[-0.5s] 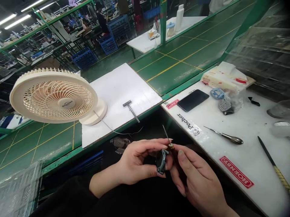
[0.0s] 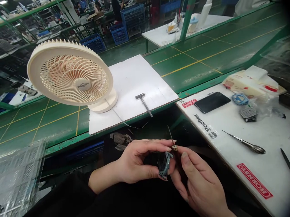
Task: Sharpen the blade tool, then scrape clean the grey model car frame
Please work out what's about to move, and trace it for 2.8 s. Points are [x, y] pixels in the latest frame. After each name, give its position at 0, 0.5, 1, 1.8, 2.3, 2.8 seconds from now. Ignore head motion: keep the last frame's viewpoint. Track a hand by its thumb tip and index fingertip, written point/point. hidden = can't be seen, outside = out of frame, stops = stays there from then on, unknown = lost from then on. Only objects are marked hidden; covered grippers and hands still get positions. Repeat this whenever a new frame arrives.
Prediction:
grey model car frame: [165, 164] [141, 163] [133, 157] [137, 150] [127, 137] [127, 138]
blade tool with reddish-brown handle: [176, 153] [156, 154] [146, 154] [149, 150] [146, 150] [139, 149]
left hand: [166, 185]/[170, 149] [142, 183]/[145, 149] [135, 179]/[137, 148] [137, 172]/[139, 142] [131, 148]/[130, 129] [131, 151]/[126, 130]
right hand: [181, 153]/[167, 150] [160, 154]/[150, 152] [148, 152]/[141, 152] [150, 147]/[145, 151] [150, 158]/[143, 148] [147, 160]/[139, 147]

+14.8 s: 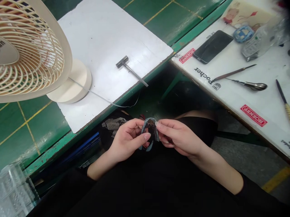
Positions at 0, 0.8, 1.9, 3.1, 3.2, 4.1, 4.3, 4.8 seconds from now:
left hand: [153, 138]/[149, 130] [149, 127]/[151, 123] [152, 127]/[151, 124] [152, 131]/[152, 123] [152, 132]/[153, 124] [152, 124]/[151, 122] [151, 122]/[152, 121] [158, 134]/[156, 127]
right hand: [153, 124]/[162, 136] [153, 130]/[152, 139] [160, 129]/[155, 122] [155, 126]/[158, 132] [156, 127]/[159, 133] [156, 125]/[161, 131] [156, 123]/[158, 132] [159, 120]/[156, 121]

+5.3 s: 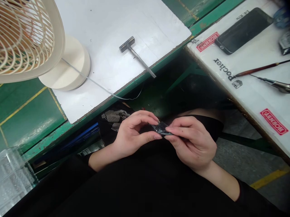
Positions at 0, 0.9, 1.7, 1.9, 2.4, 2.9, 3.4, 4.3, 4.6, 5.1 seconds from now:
grey model car frame: [162, 129] [162, 131] [161, 131] [162, 130] [164, 127] [163, 127] [163, 126] [161, 127] [162, 124] [164, 123]
left hand: [164, 137]/[159, 127] [159, 125]/[157, 122] [157, 124]/[156, 122] [162, 132]/[158, 124] [161, 129]/[160, 123] [161, 128]/[160, 123] [161, 127]/[158, 121] [158, 122]/[158, 121] [160, 123]/[157, 119] [164, 134]/[163, 119]
right hand: [164, 134]/[165, 130] [167, 114]/[165, 120] [167, 114]/[168, 120] [168, 114]/[169, 120] [173, 115]/[172, 124] [171, 116]/[172, 124] [171, 116]/[173, 124] [171, 115]/[172, 123] [171, 115]/[170, 118] [174, 113]/[173, 117]

